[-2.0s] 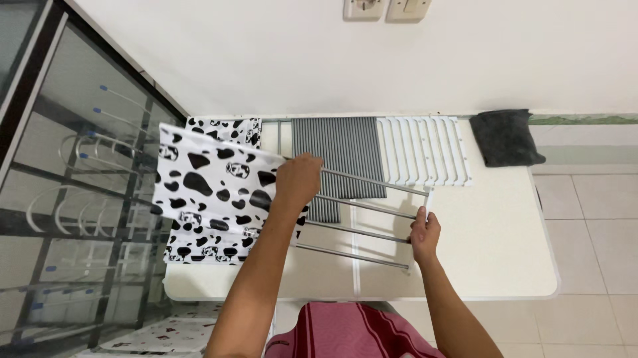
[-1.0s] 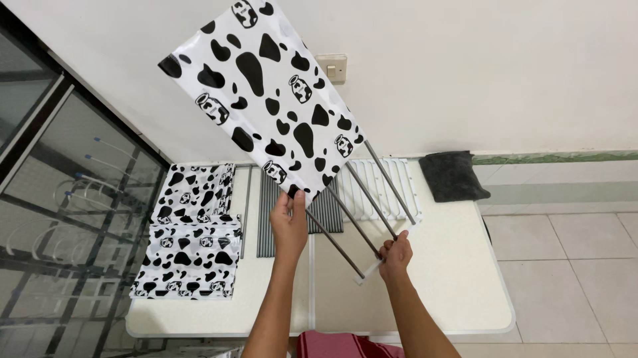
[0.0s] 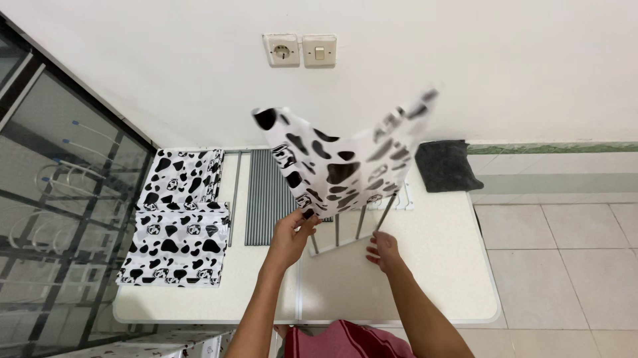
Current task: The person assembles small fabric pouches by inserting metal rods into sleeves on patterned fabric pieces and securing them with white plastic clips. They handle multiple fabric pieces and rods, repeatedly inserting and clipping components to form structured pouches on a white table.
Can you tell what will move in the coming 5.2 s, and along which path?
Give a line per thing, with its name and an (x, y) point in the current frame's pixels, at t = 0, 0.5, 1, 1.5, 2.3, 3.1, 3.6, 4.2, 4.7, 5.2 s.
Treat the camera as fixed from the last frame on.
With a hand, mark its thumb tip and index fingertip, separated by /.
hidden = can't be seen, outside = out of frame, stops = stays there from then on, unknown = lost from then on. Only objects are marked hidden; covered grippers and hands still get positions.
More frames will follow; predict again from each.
cow-print fabric panel on metal rods: (344, 177) (338, 157) (349, 175) (349, 203) (348, 214) (348, 218) stops
left hand: (316, 218)/(320, 216) (313, 212)/(315, 211) (312, 226)/(304, 230) (317, 228)/(306, 235) (318, 231)/(308, 239) (317, 225)/(308, 234) (318, 225)/(307, 234) (315, 226)/(309, 227) stops
right hand: (377, 232)/(375, 231) (387, 181)/(388, 173) (382, 202)/(383, 200) (378, 207)/(379, 205) (379, 209)/(380, 211) (383, 206)/(384, 208) (383, 206)/(384, 208) (385, 209)/(383, 205) (383, 211)/(382, 206) (381, 212)/(380, 208)

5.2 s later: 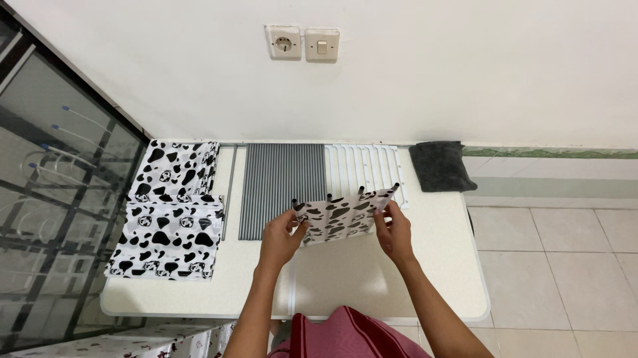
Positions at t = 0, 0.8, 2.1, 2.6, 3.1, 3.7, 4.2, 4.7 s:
cow-print fabric panel on metal rods: (341, 218) (308, 222) (276, 236) (278, 230) (283, 219) (290, 216) (291, 212) (285, 211)
white plastic end bracket: hidden hidden (366, 174) (366, 176) (338, 142) (288, 160) (298, 164) (305, 148)
left hand: (307, 223)/(300, 221) (272, 224)/(271, 220) (234, 229)/(237, 225) (231, 217)/(235, 214) (242, 194)/(245, 187) (258, 185)/(263, 178) (258, 179)/(264, 173) (254, 175)/(259, 170)
right hand: (376, 209)/(375, 205) (346, 215)/(347, 215) (366, 200)/(373, 202) (370, 191)/(376, 192) (354, 168)/(350, 166) (312, 165)/(311, 167) (324, 170)/(320, 171) (327, 163)/(321, 166)

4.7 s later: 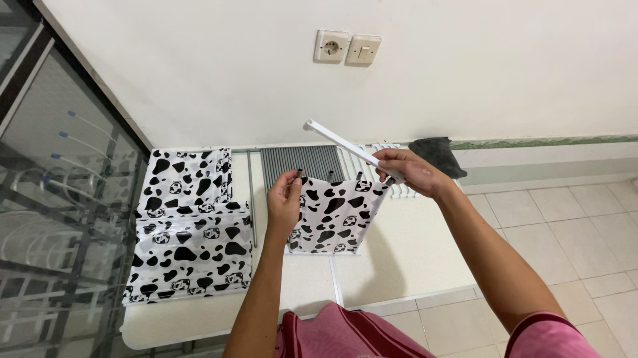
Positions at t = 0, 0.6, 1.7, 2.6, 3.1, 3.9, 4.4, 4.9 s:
cow-print fabric panel on metal rods: (334, 215) (333, 214) (337, 232) (350, 232) (345, 232) (340, 228) (335, 224) (320, 227)
white plastic end bracket: (355, 150) (365, 135) (376, 153) (427, 155) (401, 160) (371, 165) (358, 174) (345, 180)
left hand: (299, 181)/(302, 174) (300, 178)/(303, 172) (379, 202)/(360, 181) (412, 219)/(405, 214) (411, 218)/(407, 212) (403, 216)/(403, 211) (401, 216)/(398, 213) (383, 217)/(375, 214)
right hand: (380, 164)/(370, 166) (383, 168)/(378, 155) (393, 205)/(394, 188) (425, 187)/(418, 189) (406, 187)/(405, 187) (396, 191)/(390, 183) (385, 207)/(380, 172) (371, 210)/(366, 180)

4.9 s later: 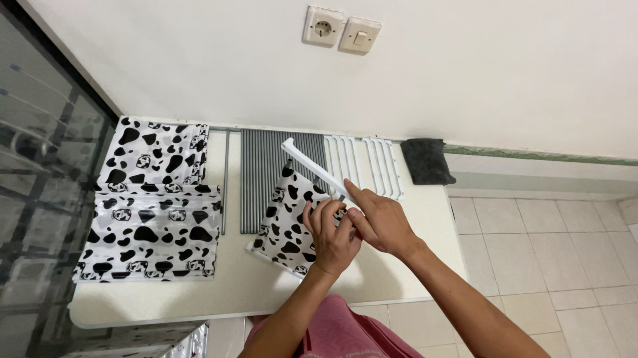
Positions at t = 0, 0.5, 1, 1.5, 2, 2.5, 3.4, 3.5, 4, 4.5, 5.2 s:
cow-print fabric panel on metal rods: (294, 223) (288, 225) (301, 238) (302, 242) (301, 241) (297, 238) (288, 220) (290, 219) (292, 214) (292, 213) (310, 210)
white plastic end bracket: (325, 177) (319, 178) (319, 180) (317, 179) (317, 178) (315, 176) (327, 167) (327, 167) (329, 163) (326, 163) (344, 162)
left hand: (360, 219)/(352, 215) (355, 218)/(331, 204) (329, 199)/(327, 193) (334, 201)/(339, 202) (336, 199)/(340, 201) (335, 198)/(340, 198) (343, 192)/(343, 193) (342, 191)/(343, 192) (344, 191)/(345, 192) (342, 188)/(342, 192) (359, 185)/(356, 194)
right hand: (348, 211)/(347, 179) (354, 217)/(341, 180) (350, 208)/(341, 187) (348, 200)/(338, 186) (348, 197)/(335, 185) (349, 195)/(335, 186) (357, 192)/(347, 187) (356, 191)/(347, 185) (355, 188)/(347, 180) (354, 188)/(346, 179) (364, 179)/(361, 174)

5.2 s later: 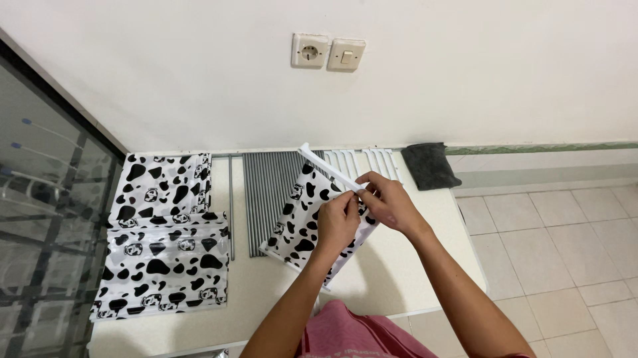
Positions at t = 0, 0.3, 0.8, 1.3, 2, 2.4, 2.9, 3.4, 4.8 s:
cow-print fabric panel on metal rods: (311, 225) (320, 209) (344, 212) (375, 225) (363, 229) stops
white plastic end bracket: (339, 175) (348, 175) (377, 187) (386, 196) (384, 196) (384, 196) (382, 196) (383, 197) (388, 201)
left hand: (356, 196)/(355, 204) (363, 193)/(365, 198) (395, 203)/(396, 204) (365, 206)/(362, 201) (356, 202)/(352, 190) (369, 206)/(365, 195) (368, 203)/(367, 196) (342, 204)/(345, 195) (333, 193)/(339, 188)
right hand: (360, 190)/(357, 184) (367, 193)/(360, 184) (401, 202)/(392, 188) (407, 207)/(397, 193) (377, 201)/(370, 189) (376, 202)/(371, 190) (375, 201)/(370, 189) (374, 203)/(369, 189) (357, 200)/(347, 186)

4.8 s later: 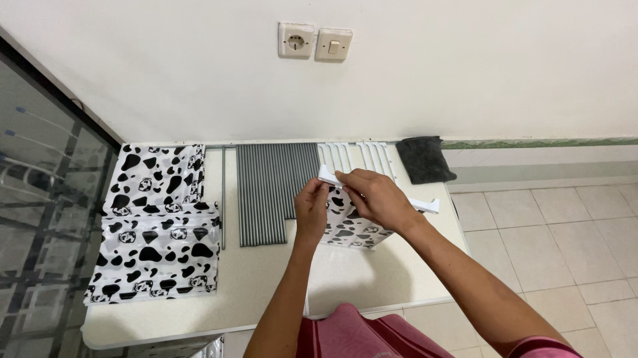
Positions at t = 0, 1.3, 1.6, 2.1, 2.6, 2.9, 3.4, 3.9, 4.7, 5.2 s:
cow-print fabric panel on metal rods: (351, 221) (355, 222) (352, 220) (356, 213) (356, 212) (356, 214) (358, 216) (362, 217) (376, 185) (366, 195)
white plastic end bracket: (378, 192) (381, 193) (382, 193) (368, 188) (360, 188) (360, 191) (358, 191) (361, 192) (446, 154) (443, 183)
left hand: (326, 184)/(332, 180) (327, 183)/(330, 181) (322, 178)/(331, 173) (319, 175)/(319, 166) (319, 142)/(312, 171) (322, 144)/(310, 167) (322, 147)/(307, 166) (347, 149)/(337, 157) (276, 178)/(258, 178) (287, 194)/(295, 207)
right hand: (347, 190)/(337, 177) (340, 187)/(328, 165) (345, 190)/(326, 171) (419, 165)/(409, 169) (395, 151)/(393, 165) (394, 154)/(394, 168) (362, 154)/(368, 175) (359, 158)/(368, 171) (438, 141)/(429, 146) (443, 165)/(435, 175)

